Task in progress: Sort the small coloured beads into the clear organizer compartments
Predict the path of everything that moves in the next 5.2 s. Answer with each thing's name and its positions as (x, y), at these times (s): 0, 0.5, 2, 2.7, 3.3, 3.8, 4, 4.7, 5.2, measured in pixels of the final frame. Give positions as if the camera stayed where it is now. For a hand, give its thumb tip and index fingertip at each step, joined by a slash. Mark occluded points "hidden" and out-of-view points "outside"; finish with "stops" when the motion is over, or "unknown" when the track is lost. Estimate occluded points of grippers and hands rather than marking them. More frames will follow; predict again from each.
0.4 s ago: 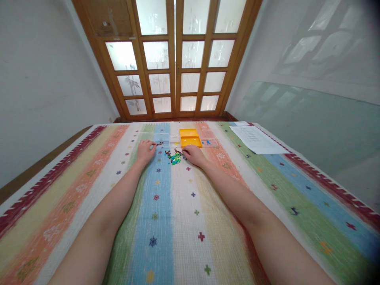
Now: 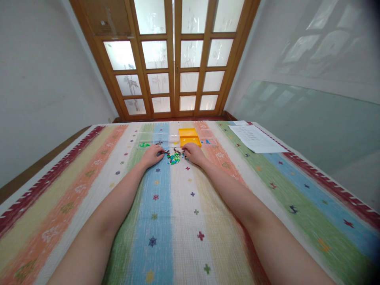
small blue bead: hidden (183, 152) (204, 139) hidden hidden hidden hidden hidden hidden
small dark red bead: hidden hidden hidden hidden hidden hidden (168, 152) (160, 143) (159, 143)
left hand: (163, 155)/(166, 154) (164, 156)/(166, 155) (168, 155)/(172, 154) (168, 155)/(173, 154) (167, 154)/(174, 154) (168, 155)/(171, 155) (167, 153)/(171, 153) (155, 147)/(161, 143) (155, 147)/(160, 143)
right hand: (185, 151)/(182, 152) (185, 154)/(184, 155) (204, 140)/(202, 140) (204, 140)/(202, 141) (203, 140)/(201, 141) (203, 141)/(200, 142) (202, 140)/(200, 141) stops

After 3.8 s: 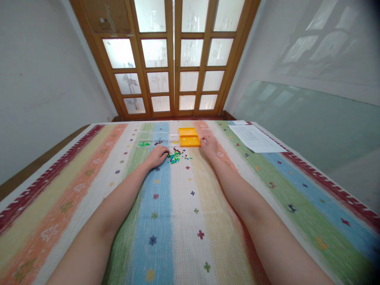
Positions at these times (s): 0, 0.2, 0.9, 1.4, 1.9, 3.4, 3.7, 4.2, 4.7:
small dark red bead: hidden (168, 151) (160, 142) (159, 142) hidden hidden hidden hidden hidden
left hand: (168, 154)/(171, 154) (167, 152)/(171, 152) (155, 146)/(161, 142) (155, 146)/(160, 142) (153, 148)/(153, 143) (164, 153)/(167, 153) (164, 154)/(167, 154) (166, 154)/(167, 155) (169, 149)/(170, 150)
right hand: (203, 140)/(200, 141) (202, 140)/(200, 141) (200, 140)/(198, 141) (200, 140)/(198, 140) (201, 139)/(199, 141) (198, 141)/(195, 142) (196, 141)/(193, 141) (193, 144)/(191, 144) (179, 151)/(178, 150)

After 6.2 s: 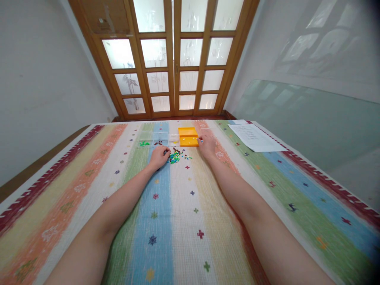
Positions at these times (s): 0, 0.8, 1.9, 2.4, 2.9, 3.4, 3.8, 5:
right hand: (199, 139)/(198, 140) (190, 149)/(190, 151) (189, 154)/(189, 153) (193, 144)/(192, 144) (197, 141)/(194, 136) (186, 156)/(187, 157) (189, 151)/(189, 151) (190, 156)/(190, 157)

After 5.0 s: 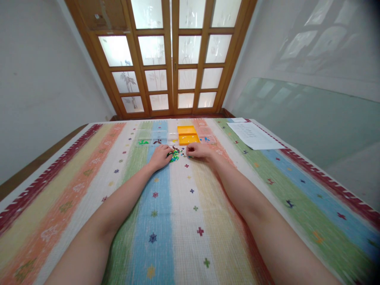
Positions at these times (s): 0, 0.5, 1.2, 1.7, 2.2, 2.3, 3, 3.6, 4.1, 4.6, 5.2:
small white bead: (187, 153) (188, 149) (193, 139) (194, 139) hidden hidden hidden hidden hidden hidden hidden
small blue bead: hidden hidden hidden hidden hidden hidden (182, 153) (202, 135) (208, 134) hidden hidden
left hand: (172, 155)/(175, 154) (172, 155)/(175, 154) (172, 155)/(175, 154) (172, 155)/(175, 154) (172, 155)/(175, 154) (172, 155)/(175, 154) (172, 155)/(175, 154) (179, 160)/(183, 159) (182, 164)/(185, 162) (182, 165)/(186, 163) (180, 161)/(184, 161)
right hand: (189, 155)/(189, 155) (188, 150)/(189, 151) (193, 138)/(194, 139) (195, 139)/(195, 139) (193, 139)/(192, 140) (190, 149)/(191, 149) (185, 157)/(184, 157) (202, 136)/(201, 135) (211, 135)/(207, 133) (209, 136)/(205, 135) (205, 138)/(201, 137)

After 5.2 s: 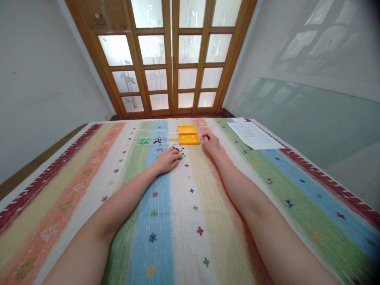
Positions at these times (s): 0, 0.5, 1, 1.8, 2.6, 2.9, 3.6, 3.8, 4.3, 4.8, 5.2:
small green bead: hidden hidden (183, 161) (143, 140) hidden hidden hidden hidden hidden hidden hidden
small dark red bead: (161, 150) (161, 150) (161, 150) (161, 150) (162, 149) (162, 149) (153, 140) hidden hidden hidden hidden
small dark red bead: hidden hidden hidden hidden hidden hidden hidden hidden (163, 150) (159, 144) (156, 141)
left hand: (180, 161)/(184, 160) (183, 162)/(182, 162) (183, 162)/(183, 164) (144, 141)/(144, 142) (161, 151)/(162, 151) (161, 150)/(162, 151) (153, 142)/(153, 142) (157, 145)/(158, 145) (162, 152)/(164, 152) (159, 147)/(161, 146) (156, 145)/(158, 143)
right hand: (205, 138)/(201, 137) (199, 140)/(195, 139) (196, 141)/(191, 141) (195, 143)/(190, 142) stops

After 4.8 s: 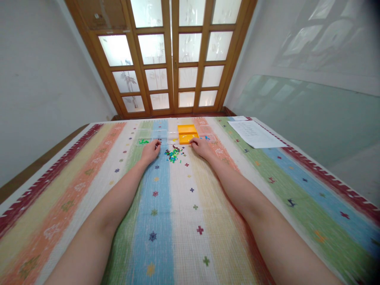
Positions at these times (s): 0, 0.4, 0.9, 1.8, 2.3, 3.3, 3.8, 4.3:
small dark red bead: hidden hidden hidden hidden (167, 148) (165, 148) (160, 139) hidden
left hand: (160, 146)/(161, 145) (156, 144)/(158, 143) (155, 144)/(156, 138) (157, 145)/(158, 139) (163, 150)/(168, 149) (163, 150)/(168, 150) (157, 144)/(160, 139) (163, 150)/(167, 149)

